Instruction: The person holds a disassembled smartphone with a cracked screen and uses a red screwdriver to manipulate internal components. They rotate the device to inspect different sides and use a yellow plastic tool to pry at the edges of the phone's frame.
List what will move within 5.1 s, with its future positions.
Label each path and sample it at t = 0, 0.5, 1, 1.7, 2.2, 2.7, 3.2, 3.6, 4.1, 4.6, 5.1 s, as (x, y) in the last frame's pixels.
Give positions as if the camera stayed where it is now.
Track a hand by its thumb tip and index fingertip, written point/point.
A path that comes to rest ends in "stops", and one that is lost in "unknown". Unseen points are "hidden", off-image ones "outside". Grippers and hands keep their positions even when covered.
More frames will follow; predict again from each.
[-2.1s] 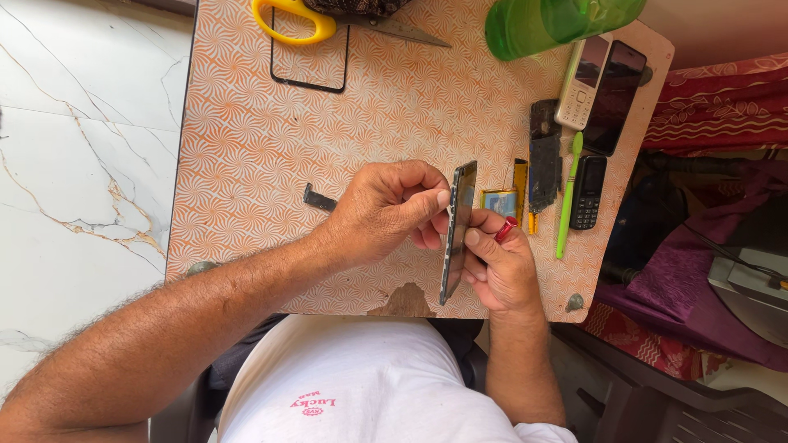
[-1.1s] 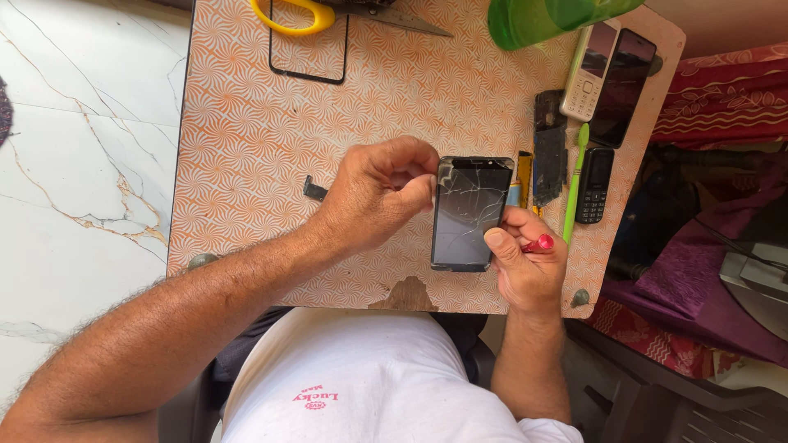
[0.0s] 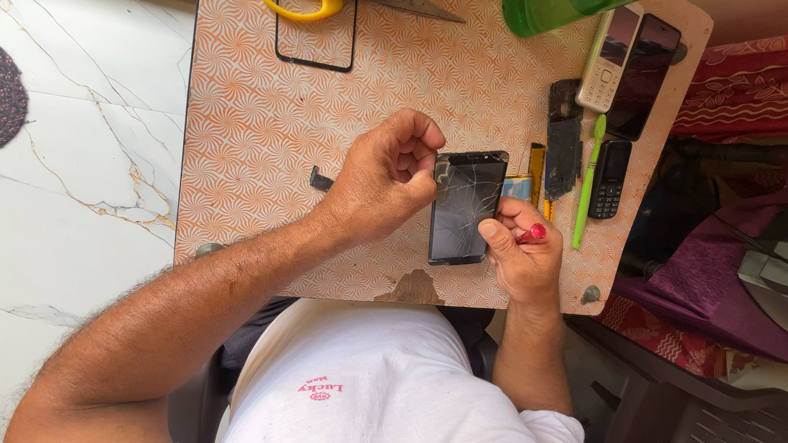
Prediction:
disassembled smartphone with cracked screen: (467, 208) (463, 208) (459, 208) (496, 192) (484, 167) (425, 102) (334, 63) (297, 47) (328, 56) (470, 145) (454, 192)
red screwdriver: (527, 236) (523, 235) (520, 232) (556, 217) (553, 202) (482, 179) (509, 184) (389, 152) (346, 181) (529, 173) (499, 186)
small black SIM tray: hidden hidden hidden (459, 180) (462, 180) (465, 180) (440, 186) (316, 149) stops
left hand: (428, 178)/(436, 148) (424, 177)/(426, 143) (421, 173)/(415, 134) (412, 154)/(406, 122) (455, 184)/(457, 147) (403, 112)/(408, 77) (273, 56)/(274, 6) (229, 23)/outside (292, 45)/(299, 1) (457, 160)/(466, 124) (442, 159)/(450, 175)
right hand: (489, 225)/(485, 207) (485, 224)/(483, 205) (480, 221)/(477, 204) (521, 207)/(515, 193) (513, 187)/(505, 175) (462, 185)/(473, 172) (452, 187)/(453, 168) (356, 159)/(355, 145) (342, 185)/(347, 166) (495, 164)/(476, 152) (472, 188)/(447, 177)

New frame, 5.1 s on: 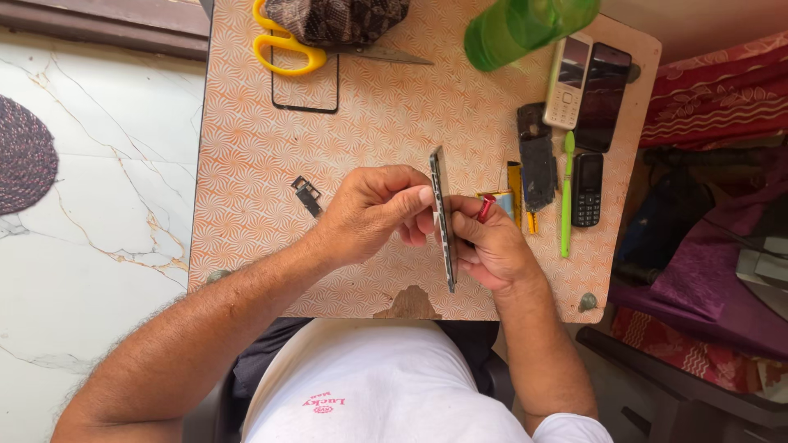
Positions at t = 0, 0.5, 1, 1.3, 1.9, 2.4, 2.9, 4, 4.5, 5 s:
disassembled smartphone with cracked screen: (442, 219) (463, 190) (440, 196) (424, 206) (427, 207) (432, 206) (427, 233) (407, 213) (449, 204) (424, 225)
red screwdriver: (484, 210) (525, 217) (492, 230) (522, 225) (519, 186) (528, 187) (523, 208) (461, 222) (517, 229) (498, 222)
left hand: (425, 190)/(435, 205) (429, 191)/(431, 162) (442, 214)/(429, 153) (413, 187)/(433, 180) (423, 211)/(439, 174) (429, 210)/(444, 170) (418, 228)/(454, 199) (398, 200)/(454, 170) (381, 158)/(432, 155) (423, 189)/(443, 184)
right hand: (460, 214)/(437, 207) (481, 209)/(478, 182) (444, 230)/(445, 195) (463, 205)/(483, 181) (472, 194)/(461, 164) (482, 199)/(472, 169) (468, 213)/(472, 192) (405, 243)/(419, 206) (457, 225)/(471, 210) (448, 219)/(442, 216)

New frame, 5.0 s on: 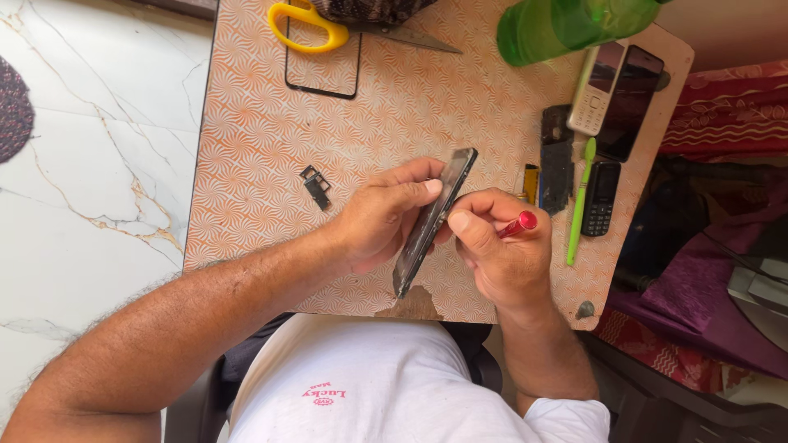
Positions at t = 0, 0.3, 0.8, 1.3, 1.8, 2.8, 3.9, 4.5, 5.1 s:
disassembled smartphone with cracked screen: (435, 221) (427, 231) (416, 228) (416, 223) (413, 214) (417, 217) (412, 219) (410, 224) (407, 230)
red screwdriver: (515, 226) (512, 211) (518, 205) (485, 241) (476, 265) (456, 286) (457, 283) (480, 276) (484, 259)
left hand: (436, 183)/(457, 179) (435, 194)/(455, 198) (431, 189)/(451, 204) (425, 167)/(459, 226) (422, 166)/(459, 188) (424, 170)/(452, 196) (426, 171)/(463, 197) (419, 167)/(469, 212) (420, 169)/(465, 241)
right hand: (462, 219)/(454, 215) (466, 203)/(460, 212) (472, 197)/(469, 201) (449, 210)/(451, 190) (426, 228)/(431, 212) (409, 247)/(408, 232) (415, 243)/(413, 227) (427, 236)/(446, 201) (437, 218)/(455, 188)

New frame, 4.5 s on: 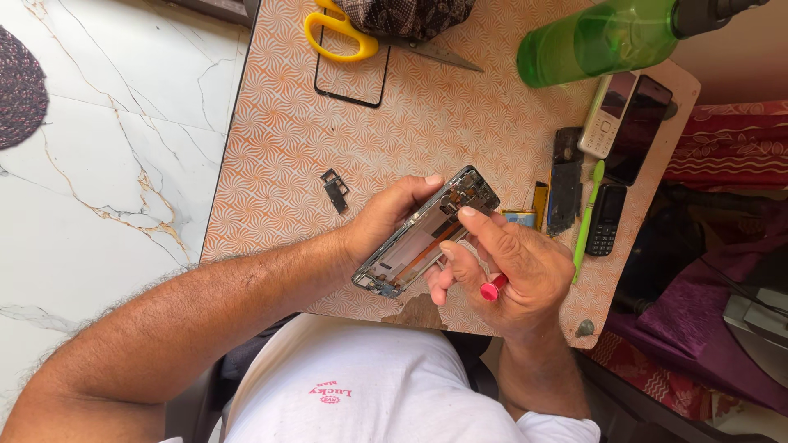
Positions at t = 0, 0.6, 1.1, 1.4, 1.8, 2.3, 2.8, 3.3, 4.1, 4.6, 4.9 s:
disassembled smartphone with cracked screen: (425, 231) (421, 237) (449, 246) (493, 240) (491, 244) (491, 242) (492, 238) (484, 232) (465, 230) (462, 226) (461, 224)
red screwdriver: (495, 287) (499, 271) (570, 224) (615, 231) (613, 234) (616, 222) (589, 195) (581, 191) (570, 195) (565, 203) (559, 207)
left hand: (436, 176)/(482, 223) (438, 177)/(478, 251) (446, 186)/(487, 218) (464, 239)/(476, 221) (464, 228)/(472, 223) (471, 231)/(483, 230) (467, 250)/(475, 236) (464, 240)/(484, 220) (449, 237)/(467, 221) (437, 234)/(462, 226) (439, 229)/(458, 229)
right hand: (443, 245)/(466, 211) (454, 227)/(476, 199) (509, 219)/(513, 186) (550, 216)/(555, 192) (548, 217)/(552, 198) (555, 209)/(559, 190) (549, 197)/(544, 175) (539, 192)/(538, 169) (523, 197)/(521, 173) (508, 202)/(510, 177) (503, 204)/(507, 183)

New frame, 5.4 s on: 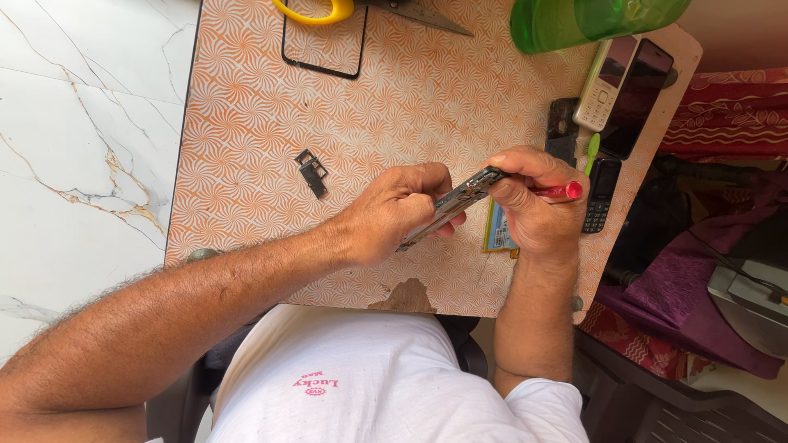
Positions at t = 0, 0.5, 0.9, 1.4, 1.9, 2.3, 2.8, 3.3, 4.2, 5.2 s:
disassembled smartphone with cracked screen: (451, 208) (449, 213) (450, 212) (453, 209) (454, 211) (455, 208) (456, 213) (456, 216) (460, 224) (462, 217)
red screwdriver: (555, 192) (562, 185) (563, 182) (565, 177) (566, 177) (572, 181) (578, 189) (575, 198) (582, 203) (581, 185)
left hand: (426, 213)/(451, 218) (434, 218)/(459, 216) (435, 220)/(463, 214) (434, 221)/(459, 210) (434, 223)/(463, 210) (430, 211)/(479, 206) (428, 199)/(490, 204) (426, 201)/(491, 207) (430, 200)/(495, 217) (439, 228)/(479, 203)
right hand: (497, 188)/(503, 162) (509, 183)/(509, 154) (510, 181)/(510, 153) (514, 173)/(512, 146) (515, 173)/(513, 148) (520, 184)/(520, 149) (525, 195)/(530, 153) (518, 200)/(527, 161) (531, 217)/(535, 168) (525, 187)/(530, 158)

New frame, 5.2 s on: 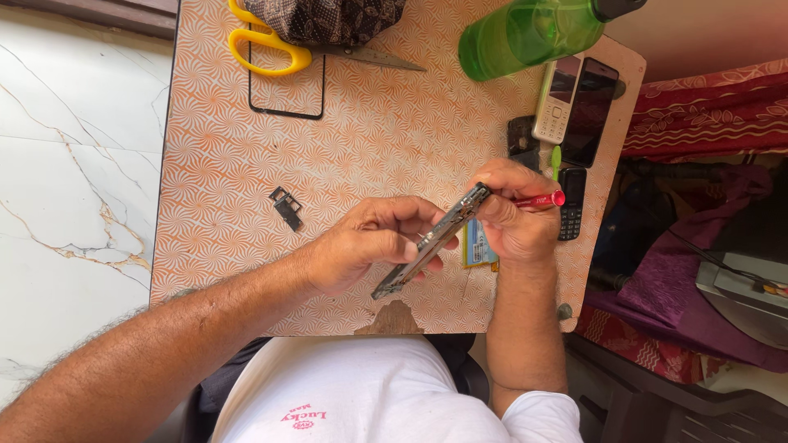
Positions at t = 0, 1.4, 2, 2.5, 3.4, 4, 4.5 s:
disassembled smartphone with cracked screen: (431, 241) (449, 195) (429, 227) (429, 232) (433, 216) (424, 194) (437, 233)
red screwdriver: (537, 201) (521, 184) (463, 186) (459, 190) (465, 181) (503, 225) (491, 296)
left hand: (408, 254)/(448, 227) (411, 209)/(409, 167) (412, 203)/(423, 211) (411, 196)/(418, 213) (420, 242)/(421, 198) (419, 231)/(400, 146) (386, 215)/(415, 193)
right hand: (487, 207)/(488, 180) (479, 184)/(465, 153) (432, 199)/(407, 185) (432, 202)/(411, 194) (435, 194)/(416, 183) (448, 215)/(463, 189) (442, 240)/(465, 234)

